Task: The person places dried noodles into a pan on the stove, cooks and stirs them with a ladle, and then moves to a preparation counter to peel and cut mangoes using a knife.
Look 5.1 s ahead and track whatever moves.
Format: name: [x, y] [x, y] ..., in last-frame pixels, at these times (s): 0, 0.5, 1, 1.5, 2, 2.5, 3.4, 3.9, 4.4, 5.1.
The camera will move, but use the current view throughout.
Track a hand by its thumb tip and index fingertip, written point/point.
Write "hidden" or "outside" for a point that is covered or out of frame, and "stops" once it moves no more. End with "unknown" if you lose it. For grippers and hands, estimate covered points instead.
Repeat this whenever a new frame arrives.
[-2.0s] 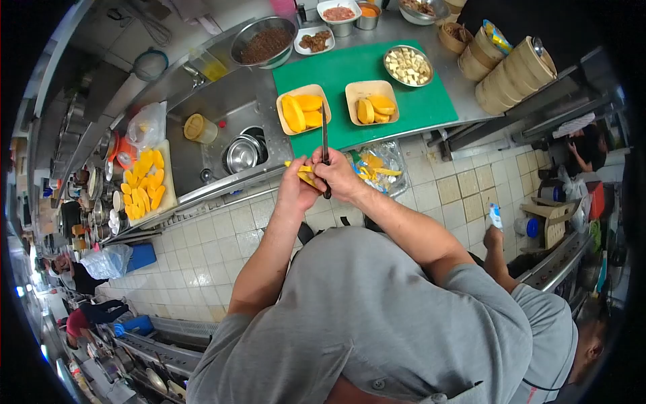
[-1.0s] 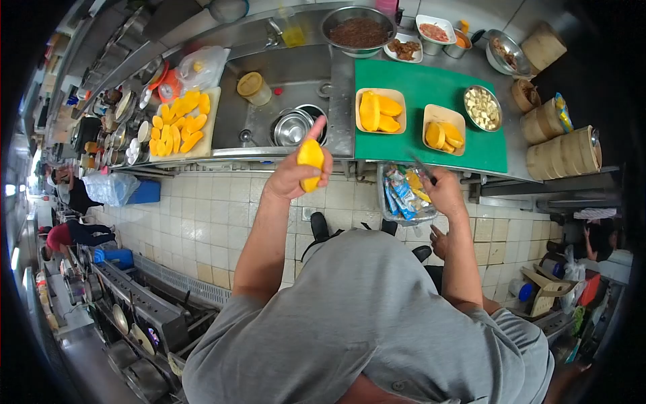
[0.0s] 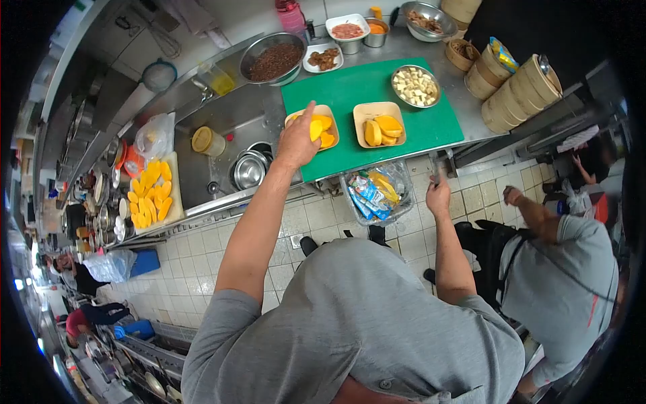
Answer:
black-handled knife: [435, 170] [436, 155] [447, 152] [450, 155] [304, 168] [279, 187] [332, 206] [283, 163] [300, 159] [351, 166]
mango slice: [372, 132] [376, 128] [367, 124] [319, 155] [304, 205] [283, 213] [277, 190] [293, 188] [310, 191] [320, 177]
left hand: [319, 143]/[308, 107] [386, 138]/[376, 111] [375, 127]/[364, 108] [322, 161]/[333, 139] [304, 217]/[309, 199] [278, 237]/[263, 205] [244, 191]/[259, 188] [292, 214]/[286, 195] [303, 219]/[302, 199] [321, 167]/[322, 167]
right hand: [434, 176]/[435, 178] [426, 162]/[427, 157] [439, 158]/[448, 164] [437, 154]/[441, 156] [310, 190]/[308, 187] [277, 206]/[276, 207] [324, 183]/[324, 179] [286, 189]/[282, 186] [305, 187]/[306, 186] [337, 172]/[342, 168]

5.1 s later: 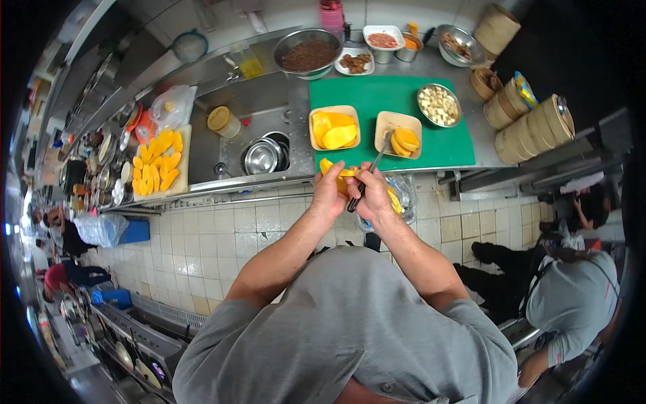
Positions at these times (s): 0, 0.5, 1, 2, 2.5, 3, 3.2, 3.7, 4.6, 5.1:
black-handled knife: [371, 168] [407, 198] [412, 181] [395, 119] [360, 134] [317, 159] [307, 156] [286, 170] [437, 180] [410, 162]
mango slice: [336, 174] [325, 173] [304, 150] [338, 115] stops
mango slice: [406, 138] [406, 138] [406, 138] [397, 133] [336, 173] [310, 191] [292, 194] [262, 194] [336, 168] [355, 189]
left hand: [342, 163]/[342, 164] [323, 157]/[324, 160] [310, 134]/[311, 138] [344, 166]/[341, 157] [319, 150]/[347, 156] [300, 183]/[308, 188] [279, 194]/[288, 191] [260, 187]/[257, 185] [324, 145]/[350, 149] [364, 187]/[372, 177]
right hand: [357, 171]/[362, 167] [397, 195]/[402, 193] [407, 196]/[410, 195] [394, 139]/[409, 120] [355, 152]/[354, 150] [316, 180]/[317, 179] [300, 181]/[299, 180] [275, 187]/[279, 182] [420, 179]/[426, 174] [403, 182]/[399, 177]

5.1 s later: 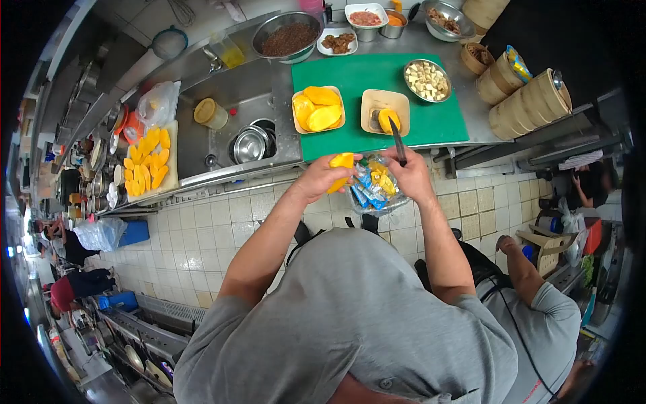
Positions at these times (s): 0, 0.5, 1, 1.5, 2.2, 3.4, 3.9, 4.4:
black-handled knife: [397, 139] [356, 137] [387, 149] [416, 161] [410, 128] [399, 102] [330, 115] [293, 132]
mango slice: [340, 171] [344, 172] [355, 157] [314, 140] [340, 107] [322, 118] stops
mango slice: [389, 120] [389, 120] [389, 120] [389, 120] [389, 120] [365, 127] [315, 152] [281, 162]
left hand: [349, 168]/[357, 157] [347, 180]/[345, 168] [358, 148]/[361, 151] [306, 124]/[314, 128] [336, 118]/[341, 99] [346, 105]/[376, 112] [288, 142]/[310, 148] [257, 162]/[261, 155]
right hand: [390, 161]/[386, 155] [358, 164]/[359, 161] [371, 152]/[371, 150] [402, 164]/[404, 162] [397, 141]/[402, 138] [374, 125]/[385, 104] [323, 141]/[324, 141] [281, 155]/[280, 150]

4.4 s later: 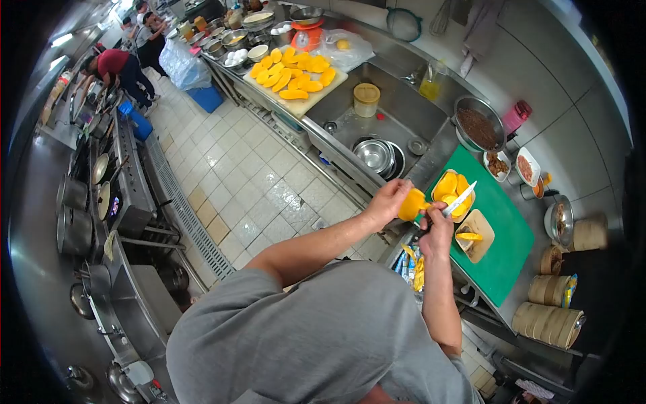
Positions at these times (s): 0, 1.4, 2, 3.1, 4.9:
black-handled knife: [452, 205] [475, 242] [485, 271] [453, 297] hidden
mango slice: [411, 204] [433, 237] [458, 243] [479, 214] hidden
left hand: [415, 194]/[416, 191] [434, 249]/[446, 239] [475, 247]/[475, 253] [493, 240]/[496, 223] unknown
right hand: [429, 207]/[432, 204] [461, 245]/[461, 246] [480, 267]/[484, 267] [449, 305]/[448, 304] unknown

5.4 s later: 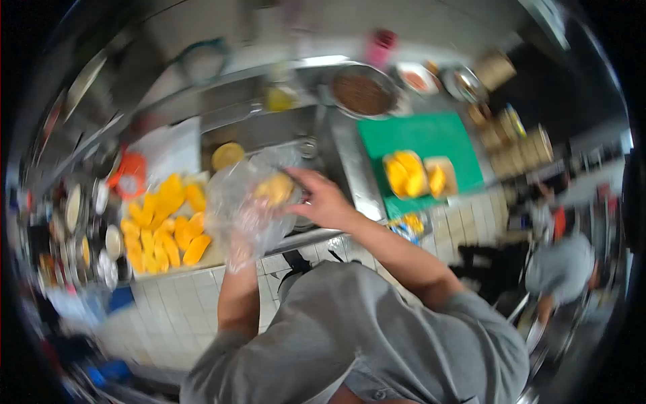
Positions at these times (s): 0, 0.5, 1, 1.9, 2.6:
black-handled knife: hidden [447, 243] [436, 220] [455, 217] [415, 329]
clear plastic bag: [250, 202] [429, 241] [426, 225] [441, 244] [441, 244]
whole yellow mango: [275, 189] [378, 282] [412, 327] [400, 346] [434, 373]
left hand: [266, 203]/[262, 186] [299, 281]/[305, 260] [337, 346]/[333, 323] [318, 339]/[325, 322] [347, 355]/[331, 331]
right hand: [295, 205]/[297, 176] [440, 242]/[439, 240] [432, 220]/[431, 219] [447, 224]/[448, 220] [438, 319]/[431, 318]

